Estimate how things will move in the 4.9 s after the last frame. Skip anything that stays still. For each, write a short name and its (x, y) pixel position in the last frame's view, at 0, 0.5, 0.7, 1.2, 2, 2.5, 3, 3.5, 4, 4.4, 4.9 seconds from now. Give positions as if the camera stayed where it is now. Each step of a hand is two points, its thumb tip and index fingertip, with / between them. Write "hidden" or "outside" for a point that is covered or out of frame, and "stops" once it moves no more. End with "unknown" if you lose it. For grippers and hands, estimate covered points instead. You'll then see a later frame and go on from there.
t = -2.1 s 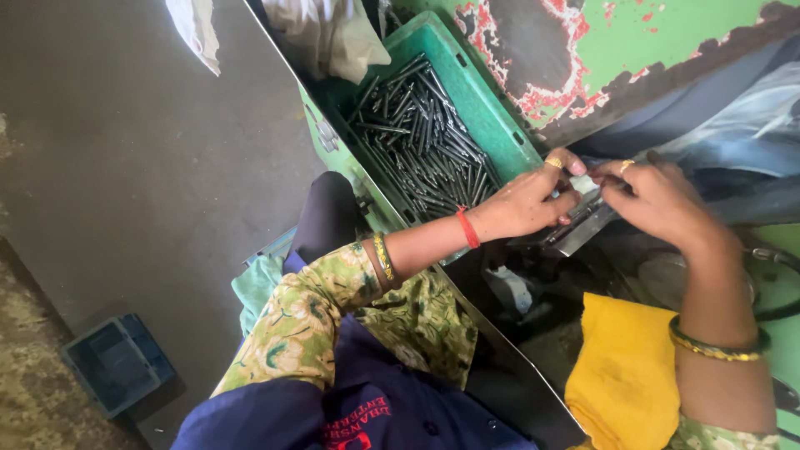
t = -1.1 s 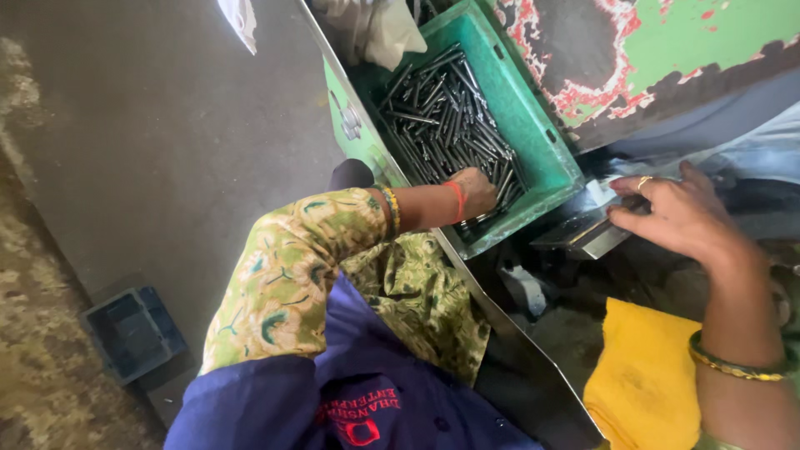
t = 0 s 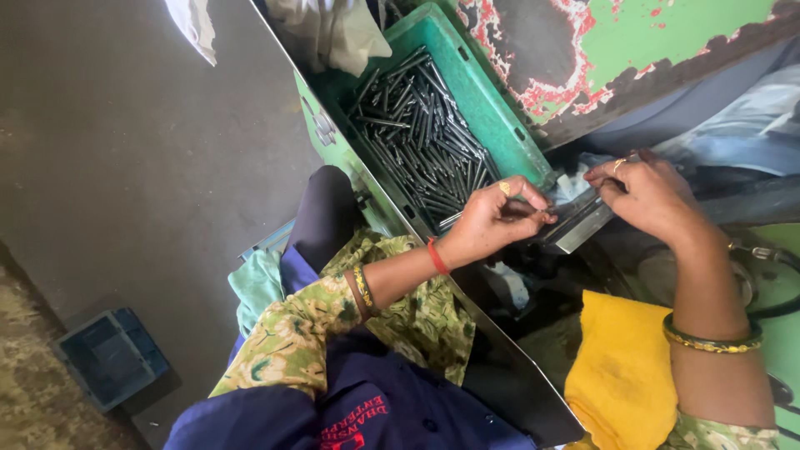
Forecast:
steel rod: hidden hidden hidden hidden (539, 194) (582, 217) hidden hidden hidden hidden hidden
left hand: (539, 224)/(540, 210) (551, 230)/(562, 199) (561, 230)/(577, 201) (438, 179)/(436, 179) (545, 204)/(546, 186) (555, 242)/(565, 229) (566, 207)/(576, 183) (452, 198)/(453, 199) (439, 215)/(446, 203) (442, 213)/(445, 200) (560, 225)/(564, 208)
right hand: (600, 184)/(590, 176) (583, 213)/(584, 176) (572, 229)/(580, 200) (581, 218)/(584, 184) (595, 202)/(588, 182) (603, 191)/(592, 180) (574, 230)/(577, 191) (592, 213)/(599, 183) (597, 204)/(603, 178) (597, 200)/(600, 174) (600, 195)/(596, 177)

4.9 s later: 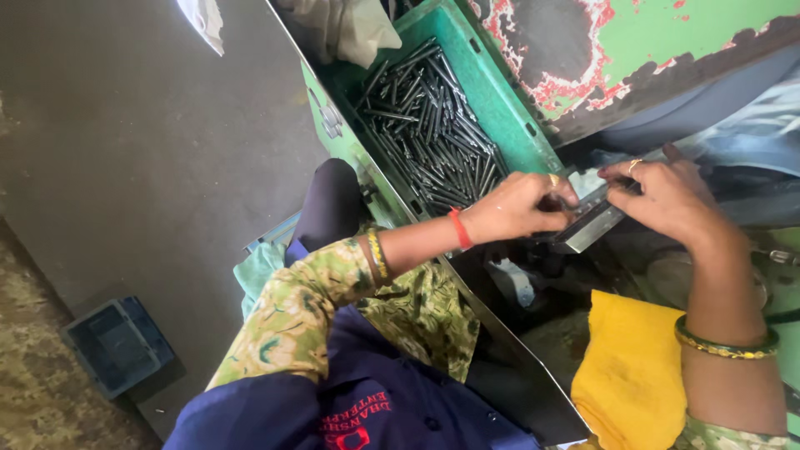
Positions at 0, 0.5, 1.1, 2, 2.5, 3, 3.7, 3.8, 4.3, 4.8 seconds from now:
steel rod: hidden hidden hidden (522, 192) (572, 223) (590, 212) hidden hidden hidden hidden
left hand: (569, 221)/(573, 204) (566, 229)/(569, 212) (458, 187)/(457, 187) (540, 159)/(544, 156) (595, 207)/(595, 188) (555, 238)/(564, 224) (564, 195)/(587, 175) (535, 179)/(562, 164) (461, 180)/(460, 179) (503, 169)/(506, 153)
right hand: (609, 192)/(606, 173) (610, 191)/(606, 171) (592, 215)/(595, 185) (602, 198)/(599, 175) (609, 190)/(608, 175) (619, 180)/(606, 170) (584, 219)/(587, 189) (588, 217)/(593, 193) (599, 206)/(601, 180) (606, 192)/(602, 176)

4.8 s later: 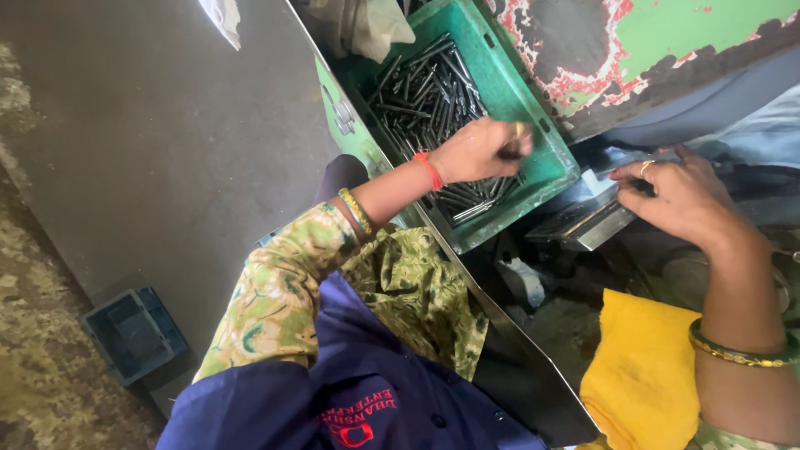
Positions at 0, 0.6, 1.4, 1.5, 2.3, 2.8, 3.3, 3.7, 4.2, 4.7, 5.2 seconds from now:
steel rod: hidden hidden hidden hidden hidden hidden (527, 168) (576, 211) (598, 208) hidden hidden
left hand: (515, 168)/(519, 151) (573, 212)/(574, 202) (586, 228)/(597, 184) (589, 227)/(594, 184) (460, 195)/(461, 192) (466, 192)/(467, 192) (508, 174)/(520, 160) (546, 222)/(567, 205) (557, 242)/(581, 223) (557, 234)/(578, 182) (459, 178)/(466, 175)
right hand: (621, 193)/(616, 177) (629, 182)/(613, 176) (599, 218)/(599, 191) (593, 227)/(592, 194) (605, 209)/(610, 183) (607, 209)/(609, 181) (608, 200)/(604, 177) (615, 192)/(608, 176) (624, 180)/(611, 176) (587, 229)/(591, 200) (597, 212)/(597, 194)

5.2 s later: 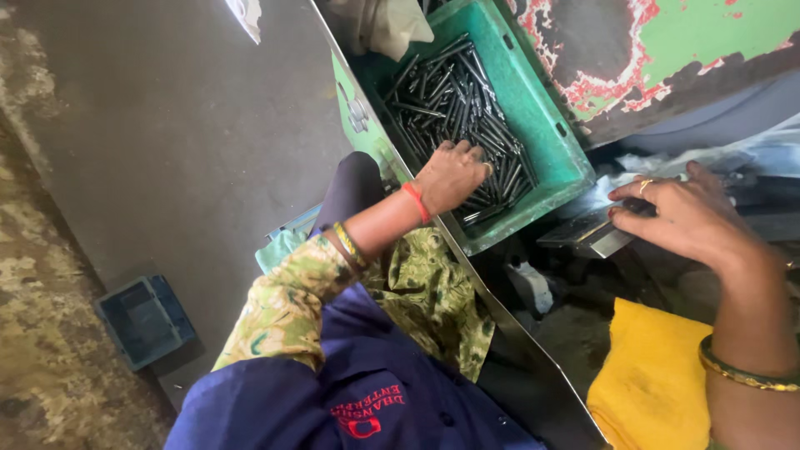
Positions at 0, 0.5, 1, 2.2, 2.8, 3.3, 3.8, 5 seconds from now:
steel rod: hidden hidden hidden (588, 220) (617, 215) (623, 214) hidden hidden
left hand: (472, 177)/(480, 174) (467, 183)/(465, 185) (476, 176)/(474, 179) (609, 193)/(625, 175) (597, 217)/(608, 204) (529, 166)/(538, 160) (465, 195)/(462, 195) (467, 179)/(470, 167)
right hand: (614, 218)/(615, 199) (618, 219)/(621, 198) (626, 214)/(625, 195) (643, 197)/(633, 186) (646, 189)/(637, 181) (653, 186)/(642, 179) (635, 197)/(627, 186) unknown

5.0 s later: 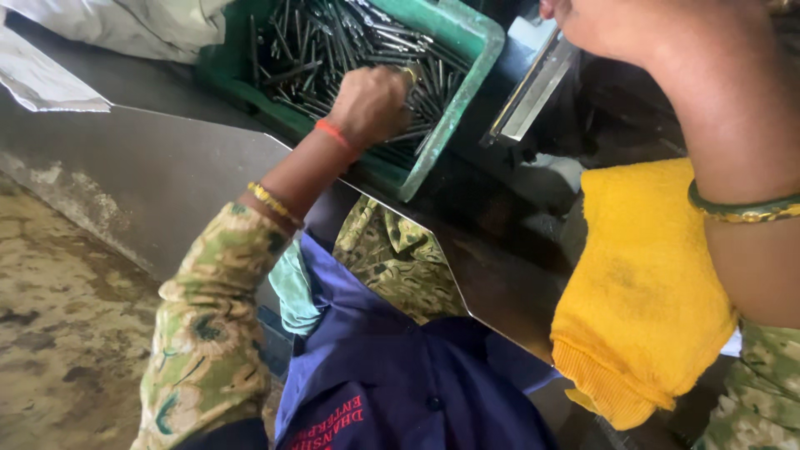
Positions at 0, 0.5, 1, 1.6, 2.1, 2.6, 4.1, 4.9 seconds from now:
steel rod: hidden (442, 145) (515, 108) hidden hidden hidden hidden hidden
left hand: (401, 104)/(401, 88) (439, 144)/(454, 95) (487, 139)/(490, 96) (524, 85)/(557, 51) (431, 68)/(435, 66) (457, 30)/(473, 2) (530, 104)/(546, 74) (394, 38)/(393, 37)

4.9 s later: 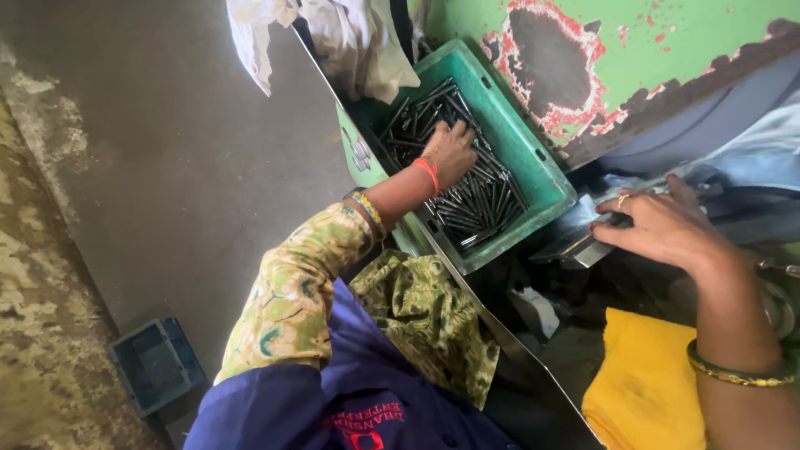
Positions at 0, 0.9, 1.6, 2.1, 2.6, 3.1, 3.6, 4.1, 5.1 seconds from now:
steel rod: hidden (537, 216) (591, 236) hidden hidden hidden hidden hidden hidden
steel rod: hidden hidden hidden hidden hidden hidden (572, 236) (592, 241) hidden
left hand: (465, 163)/(463, 162) (544, 215)/(548, 203) (558, 259)/(572, 241) (557, 262)/(577, 234) (462, 172)/(463, 167) (459, 187)/(459, 171) (549, 246)/(563, 235) (563, 261)/(574, 245) (462, 128)/(470, 115)
right hand: (598, 233)/(600, 211) (609, 223)/(607, 210) (619, 210)/(608, 203) (586, 258)/(592, 238) (597, 245)/(597, 226) (602, 236)/(601, 218) (607, 227)/(603, 215) (610, 221)/(605, 209) (597, 241)/(601, 223)

